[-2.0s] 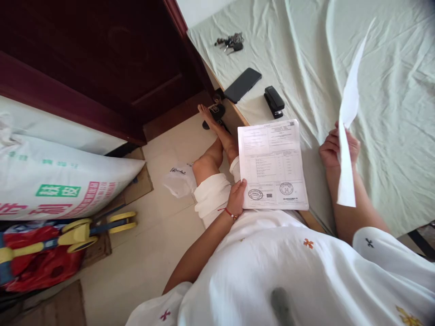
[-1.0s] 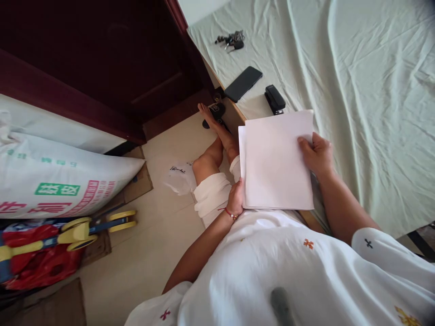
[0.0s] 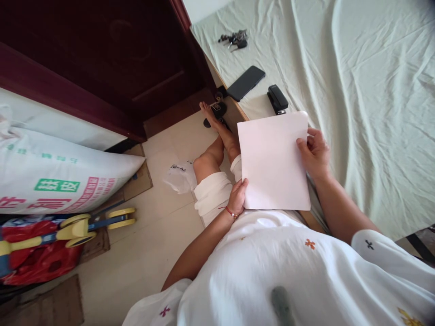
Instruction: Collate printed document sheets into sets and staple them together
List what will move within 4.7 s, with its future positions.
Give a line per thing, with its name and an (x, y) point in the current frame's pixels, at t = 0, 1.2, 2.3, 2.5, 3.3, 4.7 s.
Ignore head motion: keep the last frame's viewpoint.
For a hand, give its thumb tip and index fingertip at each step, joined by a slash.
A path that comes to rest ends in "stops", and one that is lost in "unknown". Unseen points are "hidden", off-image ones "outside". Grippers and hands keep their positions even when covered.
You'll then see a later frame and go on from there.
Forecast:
stack of printed documents: (273, 166) (274, 165) (276, 170) (277, 154) (322, 80) (315, 129)
blank white paper sheet: (273, 162) (274, 164) (276, 169) (277, 153) (322, 80) (315, 129)
left hand: (249, 178)/(254, 179) (249, 178)/(253, 179) (252, 182)/(255, 184) (250, 174)/(253, 175) (285, 123)/(280, 111) (278, 117)/(276, 117)
right hand: (297, 141)/(301, 132) (298, 144)/(293, 142) (301, 157)/(295, 160) (295, 153)/(297, 155) (330, 115)/(331, 106) (348, 128)/(339, 129)

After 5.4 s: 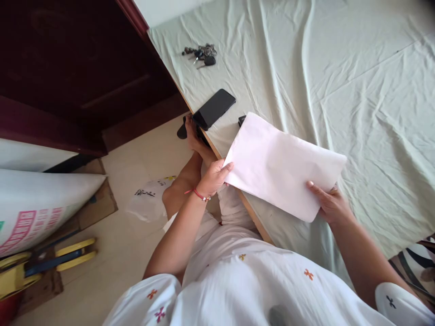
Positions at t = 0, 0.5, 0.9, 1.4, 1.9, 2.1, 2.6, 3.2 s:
stack of printed documents: (282, 168) (282, 177) (299, 187) (287, 183) (291, 187) (293, 185) (294, 180) (294, 178)
blank white paper sheet: (282, 168) (282, 177) (299, 187) (287, 183) (291, 187) (293, 185) (294, 180) (294, 178)
left hand: (237, 163)/(237, 170) (245, 171)/(240, 180) (249, 150)/(249, 154) (250, 165)/(260, 165) (250, 155)/(247, 164) (247, 151)/(245, 158) (244, 146)/(246, 150) (241, 147)/(257, 140)
right hand: (307, 181)/(306, 178) (327, 174)/(335, 151) (311, 173)/(313, 181) (303, 172)/(302, 181) (303, 164)/(304, 171) (301, 162)/(304, 168) (302, 160)/(307, 162) (304, 157)/(306, 162)

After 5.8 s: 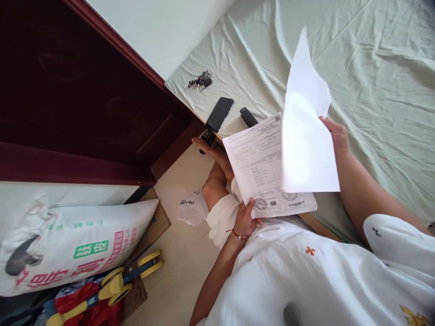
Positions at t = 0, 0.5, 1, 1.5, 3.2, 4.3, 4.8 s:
blank white paper sheet: (307, 127) (320, 124) (316, 124) (313, 124) (375, 137) (369, 132) (336, 130)
left hand: (254, 197)/(257, 193) (259, 201)/(259, 194) (260, 202)/(260, 196) (258, 201)/(259, 198) (257, 199)/(259, 199) (258, 202)/(260, 203) (258, 201)/(260, 203)

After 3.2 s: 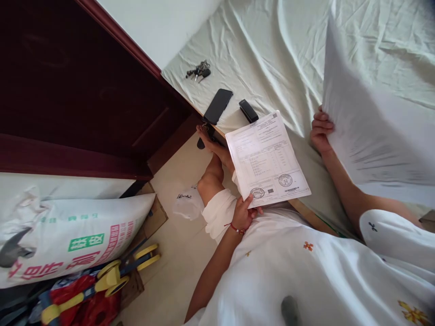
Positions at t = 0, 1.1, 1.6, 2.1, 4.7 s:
stack of printed documents: (267, 160) (267, 162) (268, 163) (267, 163) (261, 179)
blank white paper sheet: (374, 131) (368, 126) (336, 124) (309, 123) (281, 142)

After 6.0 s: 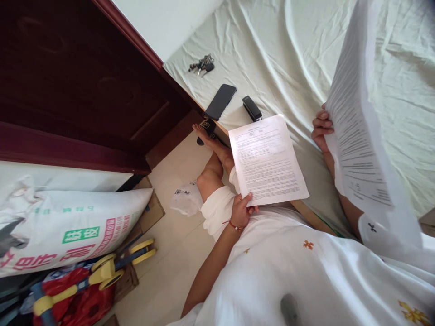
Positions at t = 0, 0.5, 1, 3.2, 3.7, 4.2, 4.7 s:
stack of printed documents: (268, 162) (270, 163) (268, 177) (271, 163) (271, 163) (271, 164) (272, 173)
blank white paper sheet: hidden hidden (276, 145) (384, 123) (352, 111) (322, 101) (279, 140)
left hand: (254, 192)/(256, 194) (255, 193)/(257, 197) (246, 188)/(249, 188) (248, 189)/(254, 196) (248, 189)/(253, 195) (249, 189)/(254, 196) (246, 189)/(254, 198)

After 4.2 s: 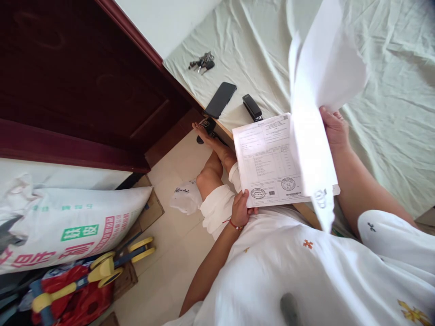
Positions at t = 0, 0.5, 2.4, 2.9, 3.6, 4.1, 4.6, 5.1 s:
stack of printed documents: (271, 163) (272, 172) (271, 163) stops
blank white paper sheet: (323, 100) (279, 139) hidden hidden (273, 155) (271, 159) stops
left hand: (249, 188)/(254, 195) (246, 188)/(253, 197) (249, 189)/(254, 193) (249, 188)/(255, 193) (254, 199)/(253, 193) (242, 187)/(253, 195) (252, 189)/(253, 189) (252, 190)/(255, 188)
right hand: (319, 108)/(315, 110) (293, 124)/(297, 125) unknown

